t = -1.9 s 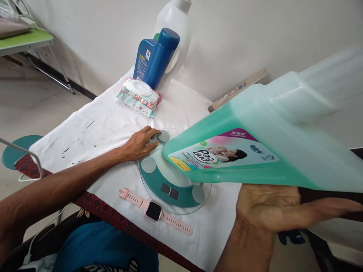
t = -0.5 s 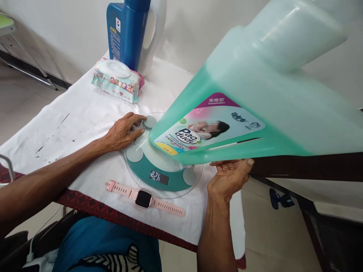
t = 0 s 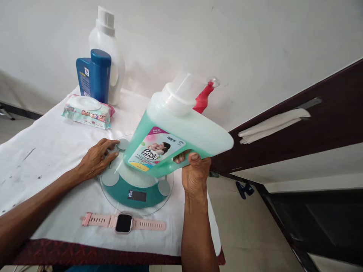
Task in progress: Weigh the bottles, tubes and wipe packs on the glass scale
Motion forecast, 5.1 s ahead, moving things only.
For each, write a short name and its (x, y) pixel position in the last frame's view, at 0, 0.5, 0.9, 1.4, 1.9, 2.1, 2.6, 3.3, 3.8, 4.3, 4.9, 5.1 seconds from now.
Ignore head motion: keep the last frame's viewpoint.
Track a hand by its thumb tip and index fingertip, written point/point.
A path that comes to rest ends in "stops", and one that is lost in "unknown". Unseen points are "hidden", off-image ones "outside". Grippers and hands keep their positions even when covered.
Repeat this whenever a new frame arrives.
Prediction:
green liquid detergent bottle: (172, 136) (185, 141) (245, 133) (194, 115) stops
colorful wet wipes pack: (88, 112) (88, 112) (88, 112) (88, 112) (88, 112) (88, 112) (85, 114) (113, 113) (138, 166) stops
left hand: (117, 152)/(120, 144) (117, 151)/(120, 144) (117, 152)/(120, 144) (118, 152)/(121, 143) (112, 146)/(118, 144) (111, 147)/(118, 145) (109, 145)/(114, 144) (109, 149)/(112, 145) (107, 147)/(112, 145) (111, 147)/(114, 144) stops
right hand: (188, 149)/(186, 159) (197, 151)/(203, 169) (247, 139)/(250, 154) (200, 113)/(200, 124) (195, 115)/(203, 118) (158, 111)/(175, 103) (88, 125)/(94, 108) (111, 129)/(126, 113) (135, 181)/(149, 159) (185, 159)/(171, 173) (183, 159)/(173, 174) (181, 159)/(172, 173)

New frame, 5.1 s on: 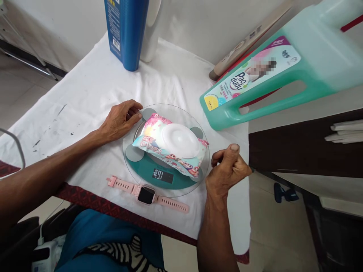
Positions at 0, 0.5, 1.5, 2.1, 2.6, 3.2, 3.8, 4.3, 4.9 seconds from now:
colorful wet wipes pack: (171, 146) (171, 146) (198, 86) (202, 65) (205, 67) stops
blue motor oil bottle: (126, 32) (126, 32) (126, 32) (126, 32) (127, 22) outside (233, 133) (252, 133) (252, 133)
right hand: (237, 144)/(212, 159) (236, 147)/(219, 150) (183, 97)/(210, 89) (193, 67)/(213, 58) (113, 11)/(134, 12) (130, 0)/outside (198, 143)/(231, 118) (262, 152)/(241, 137) (228, 147)/(219, 146)

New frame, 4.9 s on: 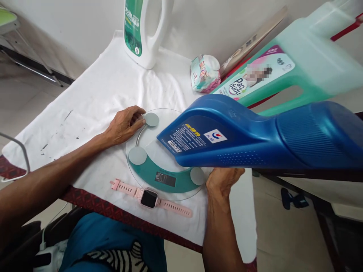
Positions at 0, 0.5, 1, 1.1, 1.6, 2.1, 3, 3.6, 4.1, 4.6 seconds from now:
blue motor oil bottle: (255, 138) (255, 138) (255, 138) (249, 138) (248, 129) (265, 63) (207, 73) stops
white bottle with green label: (147, 29) (147, 29) (147, 29) (147, 29) (147, 29) (147, 29) (147, 29) outside hidden (252, 128)

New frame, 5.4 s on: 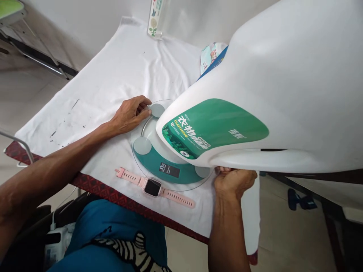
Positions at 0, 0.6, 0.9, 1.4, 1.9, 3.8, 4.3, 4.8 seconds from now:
white bottle with green label: (267, 102) (267, 102) (267, 102) (261, 97) outside (322, 131) stops
small clear plastic bottle: (157, 17) (157, 17) (157, 17) (157, 17) (157, 17) (157, 17) (161, 5) (177, 32)
left hand: (149, 113)/(151, 107) (148, 112)/(151, 107) (149, 112)/(151, 107) (153, 109)/(150, 106) (153, 108)/(150, 106) (138, 76)/(133, 89) (140, 90)/(137, 104) (134, 89)/(136, 102)
right hand: (241, 152)/(234, 166) (235, 152)/(235, 166) (250, 152)/(238, 160) (291, 135)/(275, 162) outside outside outside unknown

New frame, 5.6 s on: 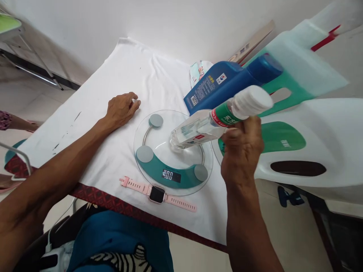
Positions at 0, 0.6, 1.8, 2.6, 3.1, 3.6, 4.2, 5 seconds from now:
blue motor oil bottle: (227, 83) (227, 83) (227, 83) (227, 83) (227, 83) (220, 87) (301, 33) hidden
small clear plastic bottle: (216, 122) (222, 114) (206, 124) (197, 67) stops
right hand: (224, 129)/(222, 115) (254, 158)/(223, 161) (208, 110)/(225, 100) (201, 45)/(215, 40) (181, 40)/outside (232, 74)/(261, 76) (345, 1)/outside unknown

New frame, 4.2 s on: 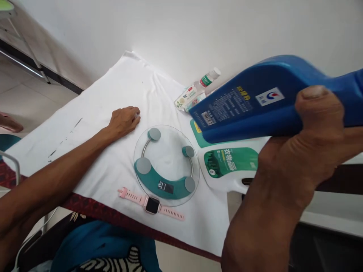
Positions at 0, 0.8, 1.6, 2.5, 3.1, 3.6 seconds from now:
blue motor oil bottle: (272, 102) hidden (215, 142) (215, 142) (215, 142) (214, 149)
pink smartwatch: (152, 205) (152, 205) (155, 207) (149, 207) (137, 188) (139, 190)

